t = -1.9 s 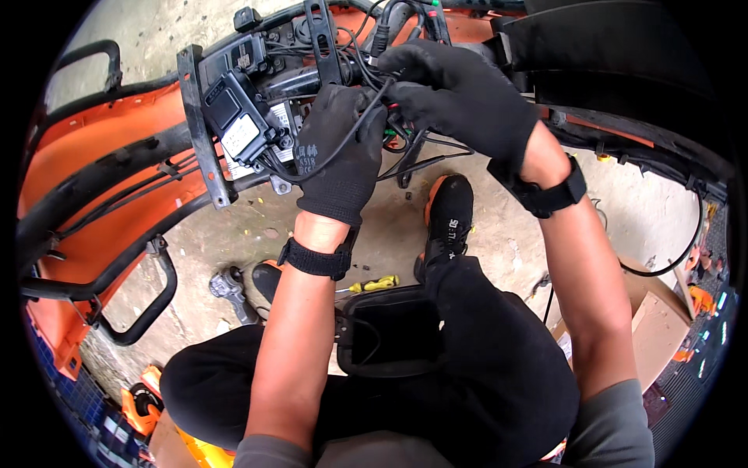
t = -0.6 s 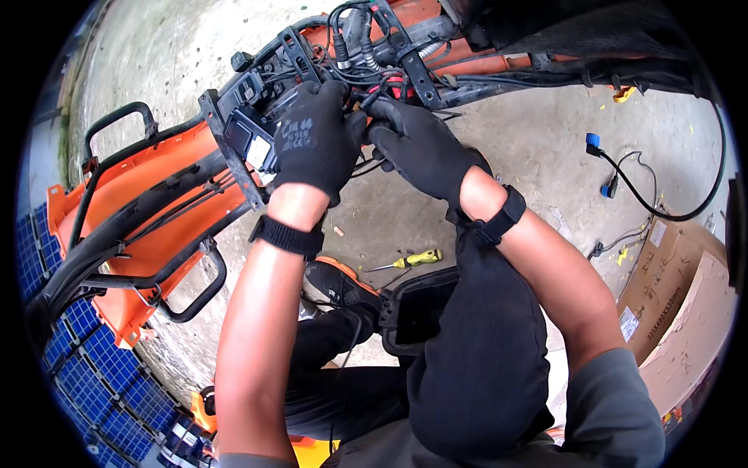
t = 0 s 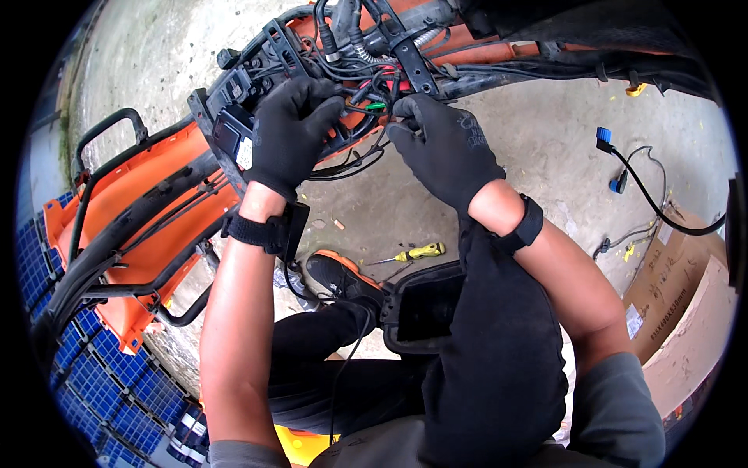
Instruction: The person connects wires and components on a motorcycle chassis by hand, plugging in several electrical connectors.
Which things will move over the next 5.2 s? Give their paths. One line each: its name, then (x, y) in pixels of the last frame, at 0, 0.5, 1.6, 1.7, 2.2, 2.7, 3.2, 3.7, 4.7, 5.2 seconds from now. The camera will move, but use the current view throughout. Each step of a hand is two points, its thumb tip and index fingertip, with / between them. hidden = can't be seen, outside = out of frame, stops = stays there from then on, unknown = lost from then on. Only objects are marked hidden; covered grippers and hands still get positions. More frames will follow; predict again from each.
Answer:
black cable bundle with green and black plugs: (362, 135) (359, 160) (324, 171) (324, 171) (324, 171) (324, 171) (324, 171) (327, 158) (388, 195) (365, 188)
black harness lead with round connector: hidden hidden (324, 79) (321, 75) (328, 74) (337, 97) (339, 106) (339, 109) (338, 106) (337, 99)
left hand: (334, 103)/(331, 92) (354, 128)/(342, 113) (309, 91)/(302, 94) (308, 83)/(300, 88) (311, 51)/(307, 68) (322, 56)/(313, 83) (346, 215)/(354, 199) (383, 145)/(376, 135) (349, 181)/(396, 162) (352, 171)/(390, 163)
right hand: (398, 125)/(404, 111) (369, 129)/(348, 123) (347, 111)/(353, 83) (341, 106)/(349, 79) (332, 105)/(341, 94) (353, 124)/(353, 111) (352, 117)/(342, 108) (348, 112)/(344, 101) (343, 120)/(332, 104) (345, 118)/(336, 105)

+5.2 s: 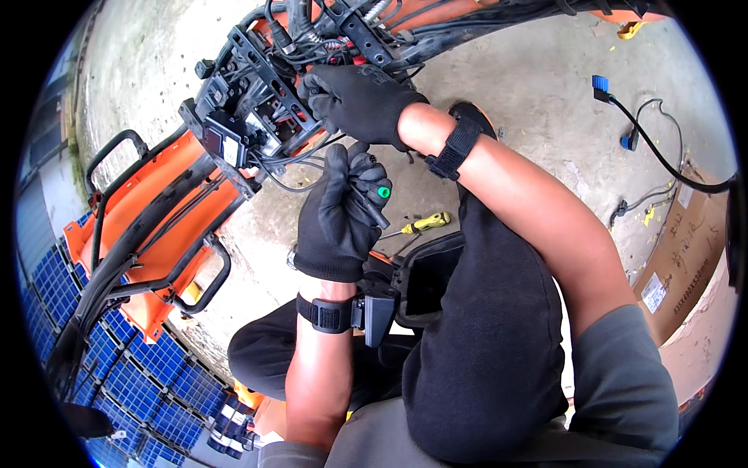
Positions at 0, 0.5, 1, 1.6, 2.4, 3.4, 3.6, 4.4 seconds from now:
black cable bundle with green and black plugs: (327, 167) (319, 163) (322, 175) (283, 159) (275, 137) (316, 141) (284, 158) (260, 169)
left hand: (324, 152)/(363, 138) (347, 148)/(375, 139) (356, 162)/(385, 186) (298, 148)/(309, 172) (288, 132)/(299, 153) (310, 121)/(304, 91) (256, 99)/(273, 83) (252, 111)/(254, 96)
right hand: (316, 103)/(308, 92) (316, 99)/(309, 91) (315, 98)/(310, 89) (324, 121)/(307, 95) (325, 133)/(310, 93) (311, 113)/(312, 103) (317, 112)/(309, 98) (312, 96)/(310, 84)

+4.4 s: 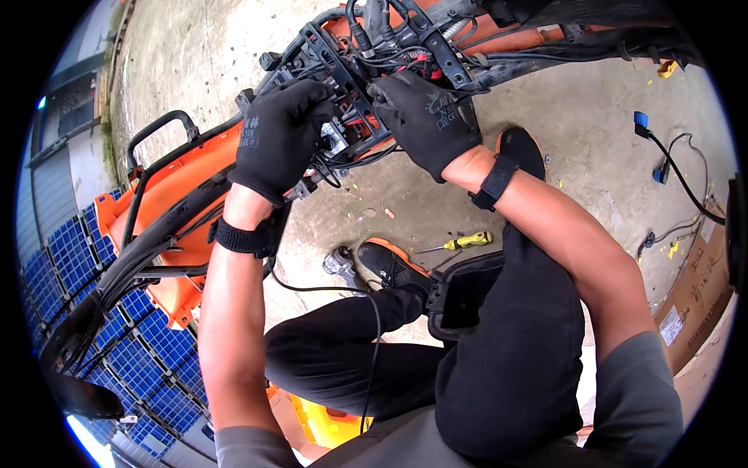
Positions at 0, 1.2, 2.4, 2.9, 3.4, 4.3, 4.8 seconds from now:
black cable bundle with green and black plugs: (330, 167) (348, 149) (348, 148) (350, 147) (350, 147) (342, 162) (341, 162)
black harness lead with round connector: (373, 92) (352, 101) stops
left hand: (324, 109)/(326, 94) (322, 105)/(336, 90) (327, 112)/(334, 101) (325, 114)/(336, 102) (331, 114)/(337, 99) (335, 113)/(343, 96) (341, 114)/(343, 104)
right hand: (385, 104)/(383, 92) (369, 100)/(357, 87) (367, 101)/(355, 89) (362, 106)/(358, 91) stops

